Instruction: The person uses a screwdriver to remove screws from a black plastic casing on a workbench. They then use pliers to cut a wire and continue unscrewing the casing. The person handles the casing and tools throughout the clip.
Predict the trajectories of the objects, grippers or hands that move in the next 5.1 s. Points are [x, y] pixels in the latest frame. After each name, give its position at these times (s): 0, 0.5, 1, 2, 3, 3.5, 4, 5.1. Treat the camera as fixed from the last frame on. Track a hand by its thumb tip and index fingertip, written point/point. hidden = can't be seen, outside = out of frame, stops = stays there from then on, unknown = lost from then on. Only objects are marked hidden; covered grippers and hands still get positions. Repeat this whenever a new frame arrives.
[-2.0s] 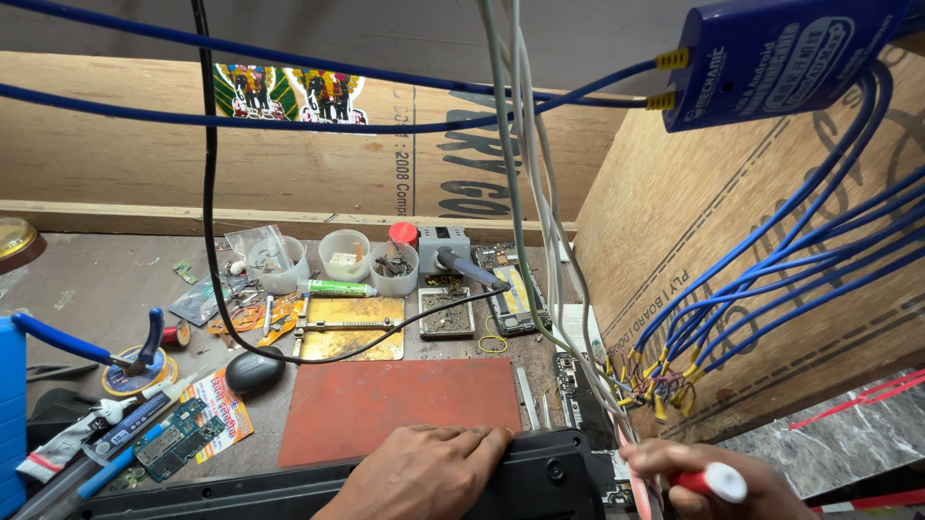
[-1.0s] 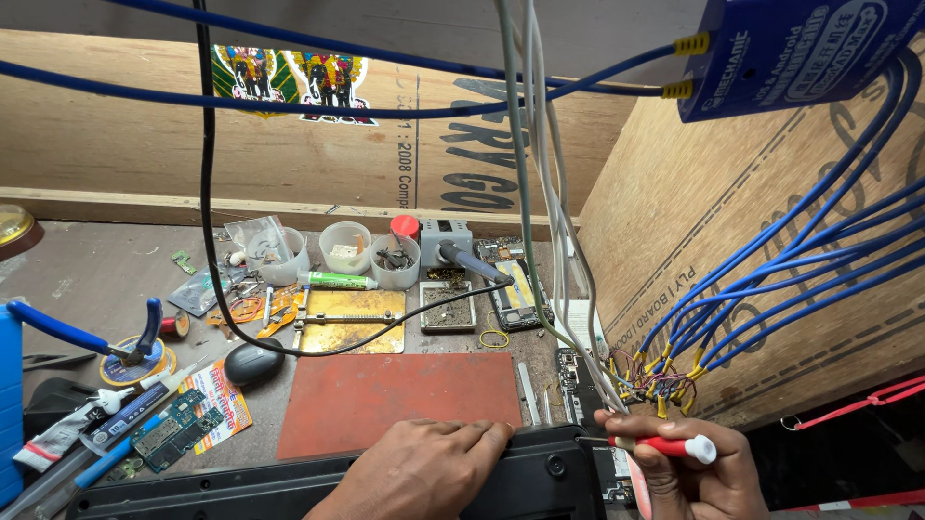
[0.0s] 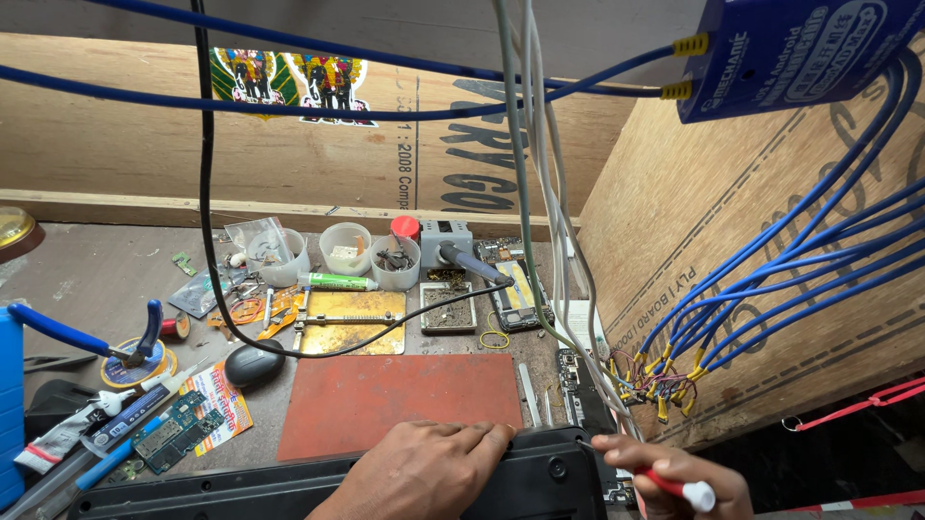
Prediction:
small red screwdriver with white cap: [659, 478] [657, 488] [664, 482] [661, 481] [633, 462] [630, 459] [625, 444] [620, 446]
right hand: [648, 481]/[666, 458] [644, 494]/[662, 471] [646, 492]/[666, 471] [647, 497]/[668, 466] [619, 473]/[639, 452] [620, 465]/[639, 443] [622, 454]/[659, 423] [619, 464]/[648, 446]

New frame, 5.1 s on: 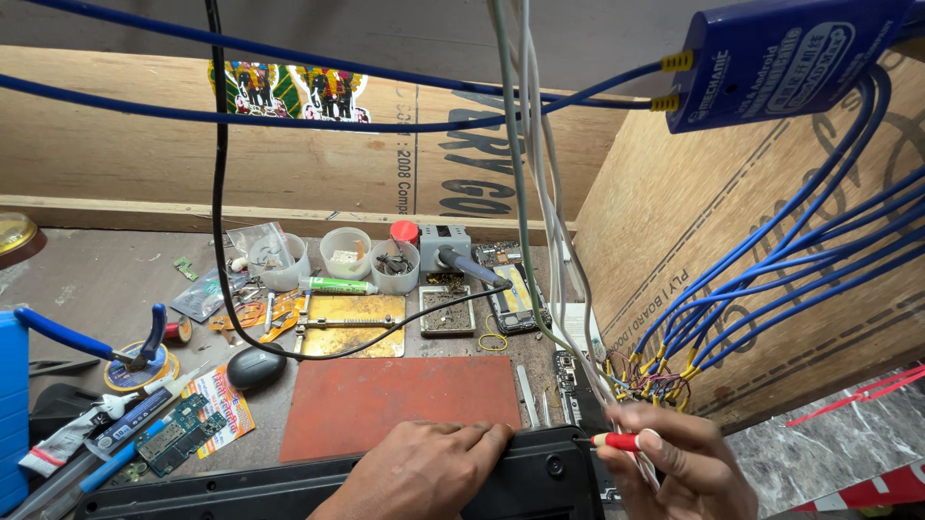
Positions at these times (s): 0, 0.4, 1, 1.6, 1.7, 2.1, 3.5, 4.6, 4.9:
small red screwdriver with white cap: [617, 441] [619, 447] [637, 451] [604, 443] [610, 450] [597, 455] [588, 465] [601, 465] [593, 466]
left hand: [471, 474]/[489, 434] [470, 473]/[489, 433] outside/[495, 432] outside/[492, 440] outside/[493, 443] outside/[490, 457] outside/[481, 468] outside/[483, 463] outside/[485, 460]
right hand: [617, 458]/[644, 440] [623, 465]/[653, 444] [629, 451]/[682, 438] [609, 458]/[619, 438] [604, 456]/[626, 451] [585, 457]/[609, 447] [573, 471]/[602, 460] [590, 471]/[626, 482] [586, 483]/[600, 474]

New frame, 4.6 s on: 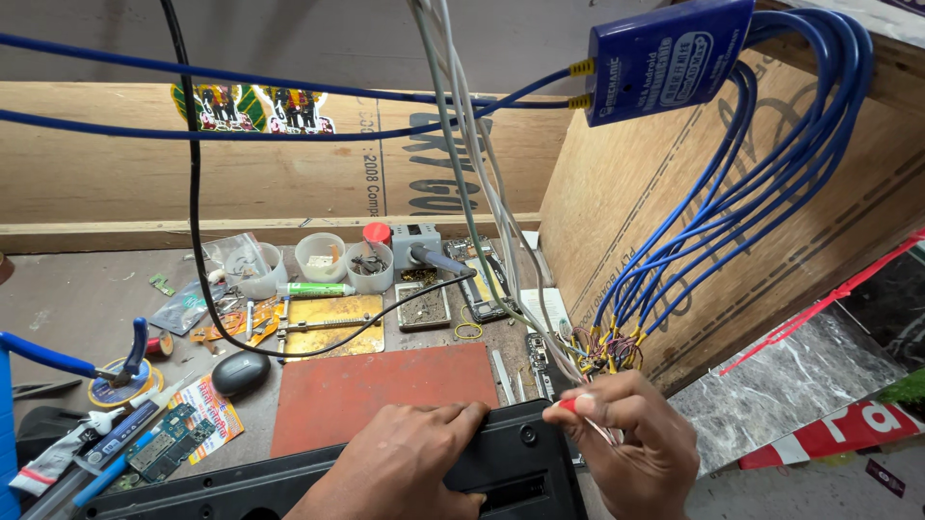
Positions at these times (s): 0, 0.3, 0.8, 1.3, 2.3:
small red screwdriver with white cap: [568, 404] [563, 408] [556, 407] [589, 394] [627, 419]
right hand: [559, 412]/[588, 415] [558, 423]/[568, 413] [550, 414]/[565, 408] [570, 394]/[605, 394] [644, 432]/[678, 414]

